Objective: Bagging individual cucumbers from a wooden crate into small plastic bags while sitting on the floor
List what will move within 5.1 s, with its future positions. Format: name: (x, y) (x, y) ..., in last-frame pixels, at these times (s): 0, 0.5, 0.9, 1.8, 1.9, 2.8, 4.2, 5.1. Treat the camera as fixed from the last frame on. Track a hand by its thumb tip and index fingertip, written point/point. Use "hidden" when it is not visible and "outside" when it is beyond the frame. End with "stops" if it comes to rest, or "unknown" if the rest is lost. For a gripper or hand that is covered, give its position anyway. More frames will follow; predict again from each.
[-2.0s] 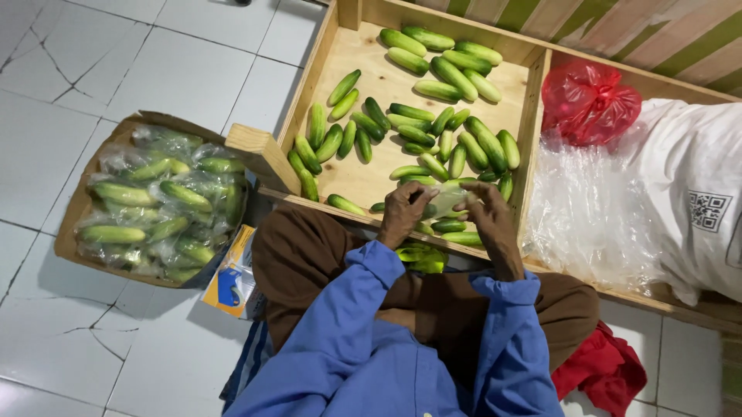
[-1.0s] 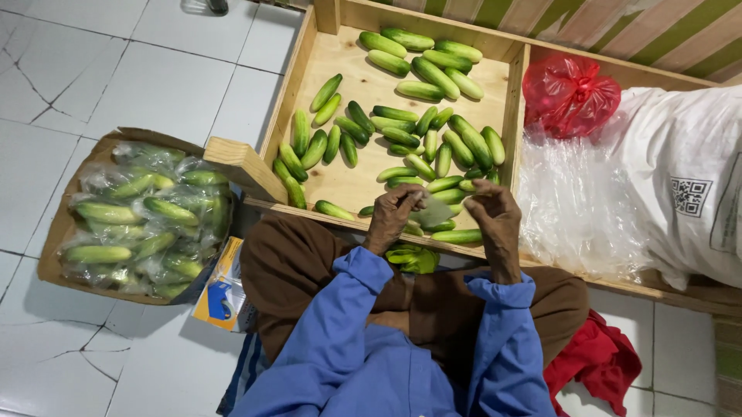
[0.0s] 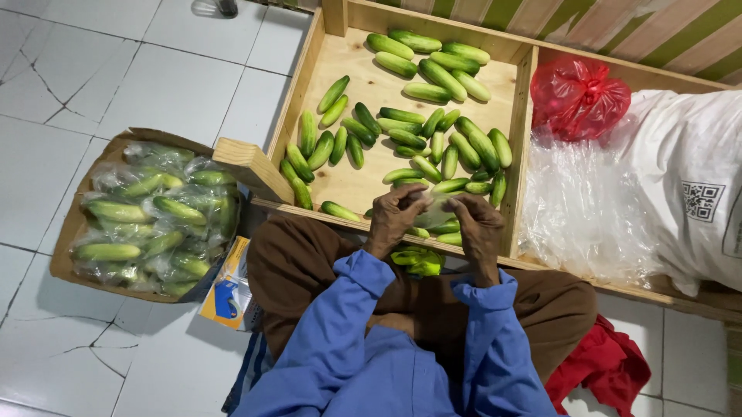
cucumber in clear plastic bag: (435, 212) (440, 211) (438, 213) (446, 213) (442, 216) (423, 229) (432, 233) (436, 197)
left hand: (431, 197)/(427, 189) (442, 194)/(434, 196) (445, 193)/(437, 197) (444, 203)/(449, 202) (445, 202)/(449, 202) (452, 206)/(449, 193) (444, 213)/(446, 210) (402, 179)/(410, 182)
right hand: (447, 200)/(449, 198) (450, 198)/(454, 194) (448, 203)/(464, 181) (454, 203)/(456, 197) (452, 208)/(456, 198) (444, 214)/(448, 204) (454, 218)/(460, 203) (456, 183)/(465, 177)

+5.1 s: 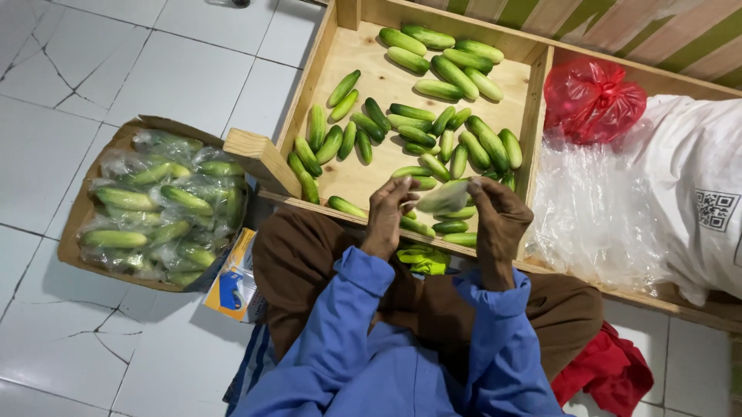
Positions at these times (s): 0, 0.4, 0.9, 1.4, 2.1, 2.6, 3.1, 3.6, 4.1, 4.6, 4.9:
cucumber in clear plastic bag: (444, 198) (428, 222) (425, 224) (423, 223) (428, 215) (416, 232) (419, 228) (416, 227) (410, 230) (408, 222) (410, 222)
left hand: (410, 179)/(418, 181) (426, 231)/(430, 243) (417, 246)/(418, 258) (416, 242)/(411, 246) (419, 214)/(427, 212) (409, 219)/(417, 218) (414, 217)/(420, 215) (414, 215)/(413, 209) (405, 221)/(402, 218) (400, 218)/(398, 221) (399, 220)/(397, 225)
right hand: (465, 185)/(474, 179) (435, 251)/(440, 245) (423, 275)/(425, 272) (420, 270)/(422, 267) (434, 223)/(429, 212) (416, 220)/(411, 213) (421, 213)/(428, 208) (418, 225)/(419, 222) (412, 231)/(408, 227) (421, 221)/(423, 209) (423, 229)/(423, 214)

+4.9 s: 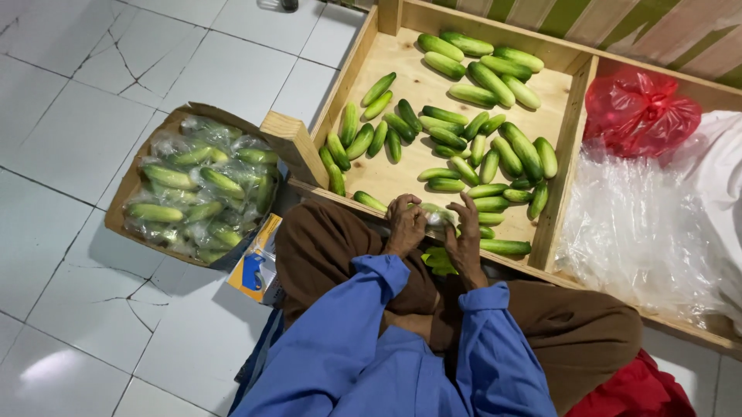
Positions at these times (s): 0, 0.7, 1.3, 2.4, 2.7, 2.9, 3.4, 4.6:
cucumber in clear plastic bag: (435, 215) (432, 217) (423, 217) (402, 213) (318, 218) (259, 230) (194, 229) (182, 239)
left hand: (424, 214)/(422, 219) (429, 214)/(424, 219) (431, 224)/(431, 216) (371, 202)/(371, 200) (265, 217)/(271, 213) (212, 231)/(219, 228) (153, 223)/(159, 222) (141, 251)/(140, 242)
right hand: (448, 221)/(449, 206) (431, 224)/(435, 215) (437, 226)/(437, 219) (401, 218)/(413, 181) (315, 233)/(320, 196) (247, 245)/(255, 214) (194, 244)/(194, 214) (196, 258)/(189, 237)

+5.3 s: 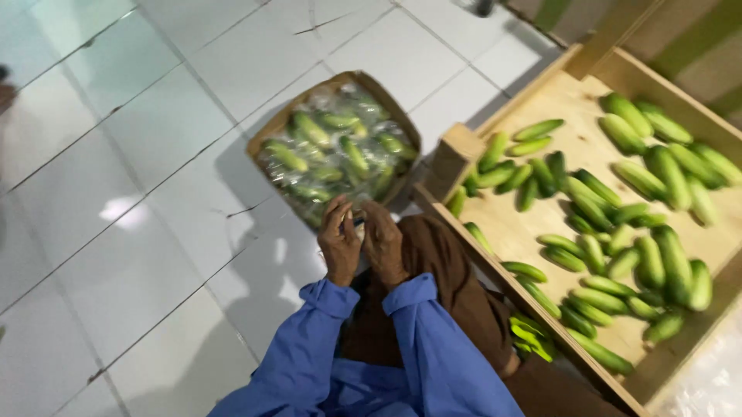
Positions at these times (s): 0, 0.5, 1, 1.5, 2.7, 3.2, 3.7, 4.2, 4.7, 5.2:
light green cucumber: (599, 301) (599, 301) (599, 301) (599, 295) (547, 283) (520, 286) (549, 301) (576, 329) (580, 336) (592, 345)
neon yellow-green cloth: (531, 337) (531, 337) (531, 337) (531, 337) (524, 327) (514, 323) (554, 335) (563, 363) (572, 374) (598, 390)
left hand: (347, 213)/(351, 203) (490, 240)/(498, 235) (568, 301)/(579, 293) (574, 308)/(593, 303) (557, 258)/(539, 255) (531, 265)/(544, 262) (557, 278)/(561, 273) (581, 310)/(587, 318) (586, 318)/(592, 319) (597, 321)/(604, 324)
right hand: (368, 220)/(364, 203) (498, 262)/(498, 250) (609, 328)/(617, 323) (595, 310)/(616, 290) (530, 332)/(554, 334) (527, 330)/(538, 329) (541, 381)/(563, 345) (562, 385)/(569, 370) (583, 400)/(585, 384) (603, 409)/(615, 397)

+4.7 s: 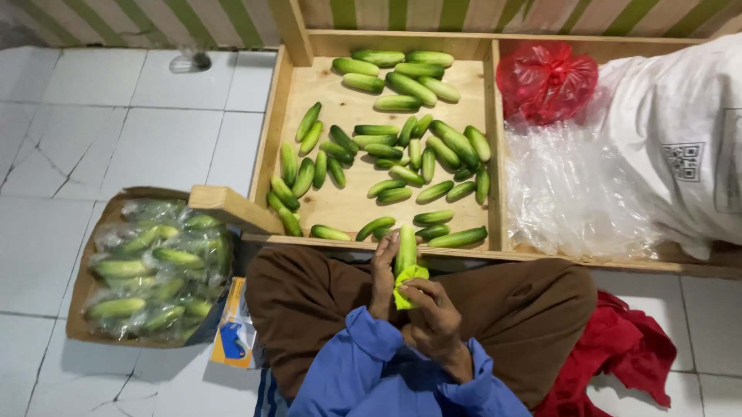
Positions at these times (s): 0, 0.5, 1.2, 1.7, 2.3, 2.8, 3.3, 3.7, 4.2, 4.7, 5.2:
light green cucumber: (406, 251) (420, 249) (427, 266) (435, 248) (398, 249) (411, 220) (455, 205) (490, 202) (504, 201) (441, 201) (407, 210)
neon yellow-green cloth: (409, 285) (414, 286) (425, 242) (437, 254) (412, 269) (407, 257) (420, 277) stops
small clear plastic bag: hidden hidden hidden hidden hidden hidden hidden (532, 185) (560, 171) (473, 184) (420, 180)
left hand: (398, 237)/(406, 233) (408, 232)/(418, 228) (430, 249)/(437, 241) (439, 251)/(434, 229) (401, 307)/(395, 282) (407, 206)/(417, 221) (457, 191)/(455, 197) (502, 193)/(497, 201) (512, 183)/(518, 195) (441, 183)/(459, 184) (403, 196)/(418, 189)
right hand: (416, 301)/(404, 291) (424, 297)/(421, 284) (444, 230)/(439, 221) (444, 232)/(445, 221) (428, 244)/(416, 257) (426, 252)/(429, 255) (479, 227)/(489, 216) (499, 220)/(515, 198) (564, 192)/(569, 197) (494, 235)/(486, 238) (460, 242)/(459, 231)

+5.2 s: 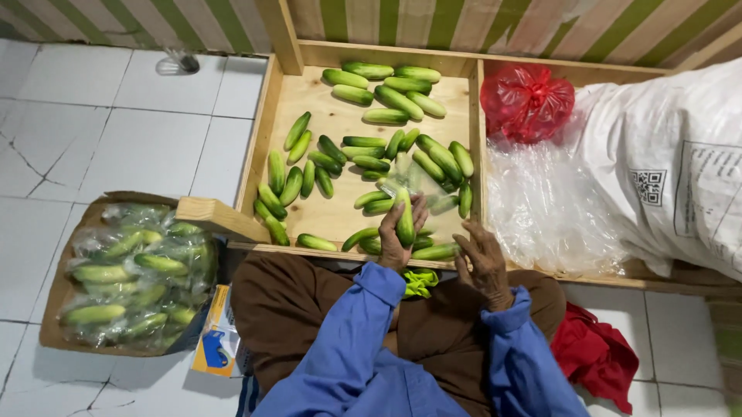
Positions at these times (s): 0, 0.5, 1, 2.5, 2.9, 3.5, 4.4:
light green cucumber: (405, 217) (400, 229) (432, 243) (428, 250) (424, 251) (388, 263) (405, 250)
small clear plastic bag: (417, 188) (393, 197) (381, 215) (368, 236) (376, 242) (368, 232) (400, 245)
left hand: (401, 203)/(415, 196) (387, 222)/(383, 202) (381, 232)/(387, 222) (369, 249)/(372, 243) (367, 250)/(370, 226) (357, 236)/(353, 214) (397, 270)/(392, 240)
right hand: (455, 249)/(454, 238) (396, 246)/(400, 227) (425, 241)/(424, 236) (400, 252)/(415, 247) (417, 305)/(427, 286) (386, 273)/(392, 249) (407, 260)/(418, 245)

